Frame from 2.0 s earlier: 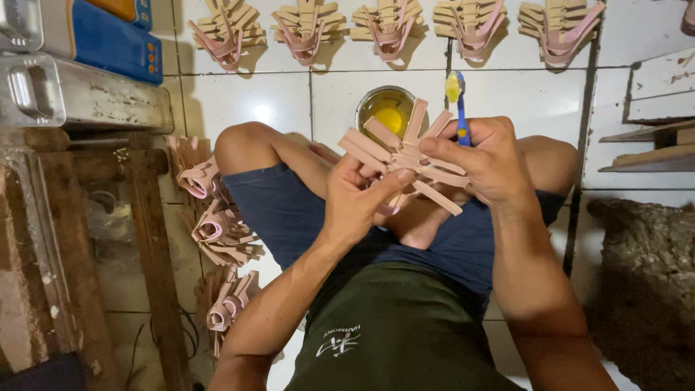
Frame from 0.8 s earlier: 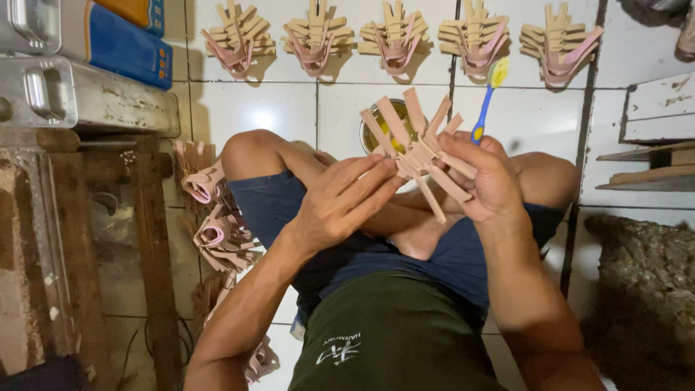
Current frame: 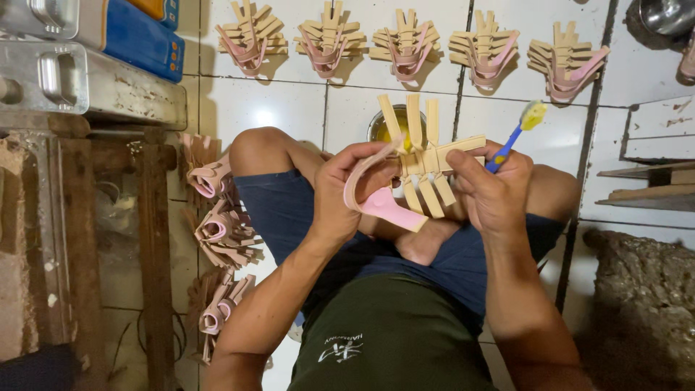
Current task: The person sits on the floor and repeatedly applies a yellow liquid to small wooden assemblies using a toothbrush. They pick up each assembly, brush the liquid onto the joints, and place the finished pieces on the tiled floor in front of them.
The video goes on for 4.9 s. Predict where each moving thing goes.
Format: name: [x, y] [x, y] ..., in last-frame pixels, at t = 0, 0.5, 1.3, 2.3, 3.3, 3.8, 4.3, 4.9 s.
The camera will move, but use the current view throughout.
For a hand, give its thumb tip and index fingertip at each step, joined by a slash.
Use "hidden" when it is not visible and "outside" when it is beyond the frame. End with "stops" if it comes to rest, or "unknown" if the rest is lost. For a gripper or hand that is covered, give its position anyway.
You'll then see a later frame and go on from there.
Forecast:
blue and yellow toothbrush: [513, 139] [457, 124] [518, 122] [454, 162] [527, 135] [490, 135] [467, 178] [473, 164]
pink and tan strappy sandal upper: [406, 167] [374, 166] [343, 169] [396, 212] [414, 190] [405, 211] [389, 234] [392, 216]
left hand: [389, 171]/[388, 146] [345, 165]/[338, 144] [318, 158]/[318, 138] [386, 169]/[401, 150] [407, 200]/[412, 174] [400, 229]/[430, 191] [371, 253]/[426, 216] [368, 245]/[420, 196]
right hand: [455, 156]/[453, 150] [451, 135]/[433, 132] [516, 148]/[515, 133] [477, 176]/[473, 158] [498, 166]/[489, 143] [493, 169]/[482, 147] [482, 187]/[477, 167] [499, 185]/[491, 162]

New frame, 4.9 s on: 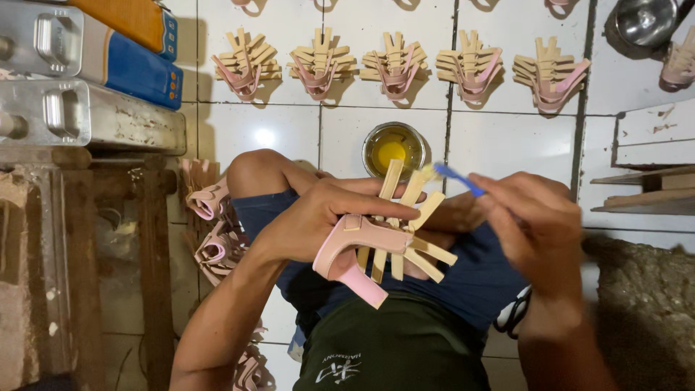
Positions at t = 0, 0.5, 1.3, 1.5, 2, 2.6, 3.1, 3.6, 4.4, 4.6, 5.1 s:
blue and yellow toothbrush: [460, 179] [470, 196] [503, 164] [481, 165] [394, 155] [495, 156] [450, 189] [445, 187] [451, 184] [464, 182] [477, 184]
pink and tan strappy sandal upper: [382, 234] [380, 227] [399, 208] [389, 211] [347, 228] [376, 223] [376, 232] [378, 227] [365, 204] [364, 202] [364, 195]
left hand: [361, 263]/[409, 213] [365, 260]/[406, 208] [380, 217]/[392, 182] [350, 182]/[382, 181] [345, 229]/[350, 214] [382, 214]/[389, 188] [389, 228]/[398, 191] [386, 221]/[398, 192] [369, 193]/[375, 163] [366, 194]/[373, 162] [372, 194]/[382, 170]
right hand: [487, 198]/[478, 177] [486, 208]/[483, 187] [460, 186]/[460, 184] [448, 192]/[450, 189] [398, 156]/[398, 150] [513, 172]/[506, 159] [469, 189]/[460, 173] [468, 199]/[460, 185] [467, 200]/[464, 181] [474, 196]/[473, 177] [492, 201]/[488, 187]

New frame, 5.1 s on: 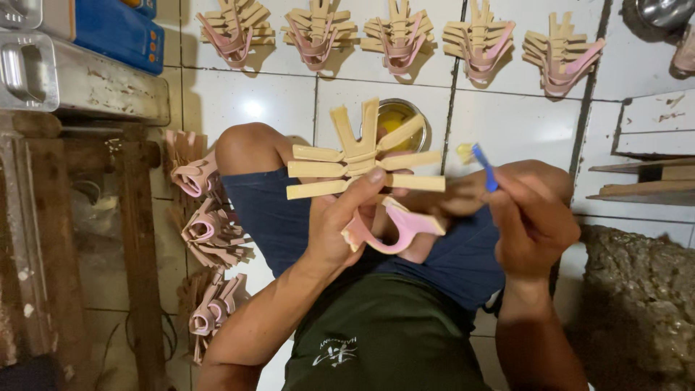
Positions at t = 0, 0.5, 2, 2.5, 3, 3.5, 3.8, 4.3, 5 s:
blue and yellow toothbrush: [484, 167] [468, 160] [486, 183] [442, 178] [612, 125] [388, 190] [398, 81] outside [389, 59]
pink and tan strappy sandal upper: [365, 176] [367, 172] [339, 164] [333, 163] [334, 161] [378, 130] [379, 48] outside outside
left hand: [374, 175]/[384, 149] [373, 173]/[387, 155] [380, 179]/[380, 162] [381, 173]/[367, 156] [371, 169]/[363, 155] [370, 118]/[388, 124] [318, 108]/[317, 76] [351, 133]/[347, 114] [354, 133]/[352, 113]
right hand: [499, 187]/[497, 172] [488, 176]/[489, 161] [503, 198]/[498, 190] [459, 196]/[456, 181] [600, 158]/[586, 143] [391, 194]/[386, 168] [379, 85]/[383, 88] outside [372, 62]/[372, 57]

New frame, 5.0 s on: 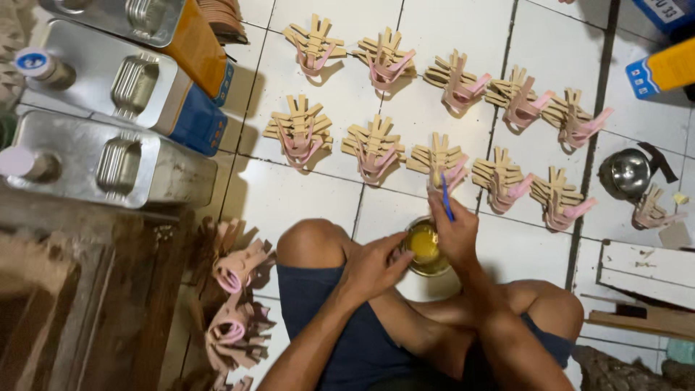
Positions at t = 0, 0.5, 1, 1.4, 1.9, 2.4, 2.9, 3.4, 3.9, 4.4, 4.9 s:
blue and yellow toothbrush: [445, 195] [481, 262] [471, 254] [488, 260] [445, 325] [578, 289] [544, 293] [526, 348] [517, 300] [550, 287] [534, 286]
pink and tan strappy sandal upper: hidden hidden outside outside [390, 345] [517, 318] [500, 301] [485, 309] [494, 320] [507, 327] [500, 322]
left hand: [410, 256]/[406, 235] [282, 301]/[285, 298] outside outside [369, 318]/[367, 318] [520, 300]/[505, 307] [496, 281]/[492, 278] [468, 275]/[467, 279] [491, 308]/[484, 302] [521, 347]/[514, 314] [523, 339]/[512, 318]
right hand: [431, 195]/[428, 189] [464, 247]/[459, 250] [450, 251]/[447, 254] [467, 251]/[467, 263] [422, 347]/[422, 321] [544, 299]/[547, 283] [510, 304]/[526, 294] [507, 351]/[517, 332] [496, 317]/[506, 303] [520, 316]/[522, 294] [511, 304]/[511, 294]

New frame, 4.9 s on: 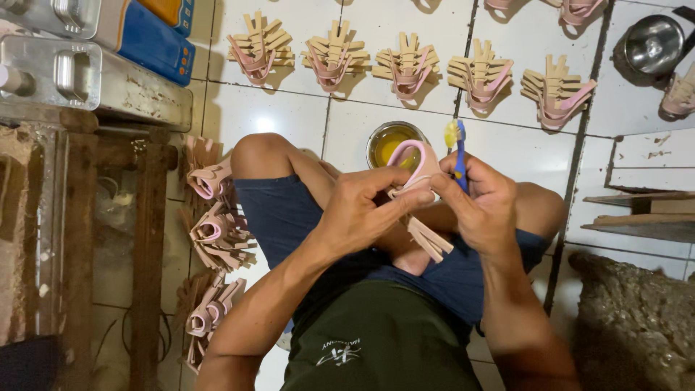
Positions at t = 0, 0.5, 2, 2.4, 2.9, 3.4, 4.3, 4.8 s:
blue and yellow toothbrush: [460, 157] [458, 171] [525, 155] [496, 152] [440, 169] [500, 143] [477, 154] [485, 148]
pink and tan strappy sandal upper: [415, 191] [418, 200] [396, 205] [410, 198] [401, 214] [397, 185] [410, 197] [413, 195]
left hand: [424, 197]/[421, 183] [415, 221]/[419, 200] [392, 203]/[391, 180] [372, 211]/[371, 166] [399, 215]/[404, 208] [390, 194]/[395, 180] [391, 195]/[395, 202] [407, 208]/[396, 185]
right hand: [436, 178]/[439, 170] [466, 167]/[434, 175] [489, 166]/[485, 156] [449, 177]/[448, 168] [422, 192]/[427, 167] [447, 165]/[444, 153] [439, 174]/[441, 174] [442, 168]/[442, 170]

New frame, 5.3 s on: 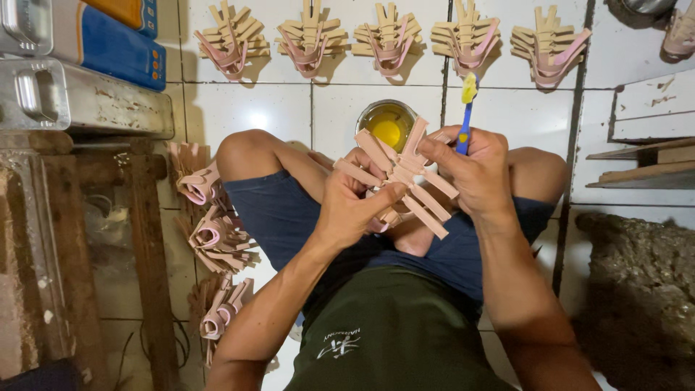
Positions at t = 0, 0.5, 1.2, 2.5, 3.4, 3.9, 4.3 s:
blue and yellow toothbrush: [466, 117] [460, 143] [477, 113] [443, 130] [435, 150] [513, 96] [445, 148]
pink and tan strappy sandal upper: [402, 174] [389, 207] [388, 162] [307, 178] [372, 208] [372, 181] [400, 210]
left hand: [400, 187]/[382, 177] [376, 172]/[403, 183] [372, 168]/[365, 135] [281, 164]/[277, 151] [371, 155]/[385, 141] [373, 179]/[369, 159] [396, 231]/[413, 198]
right hand: [426, 144]/[426, 146] [426, 185]/[425, 150] [430, 140]/[437, 135] [454, 133]/[453, 130] [455, 162]/[447, 141] [514, 131]/[505, 112] [427, 180]/[432, 173]

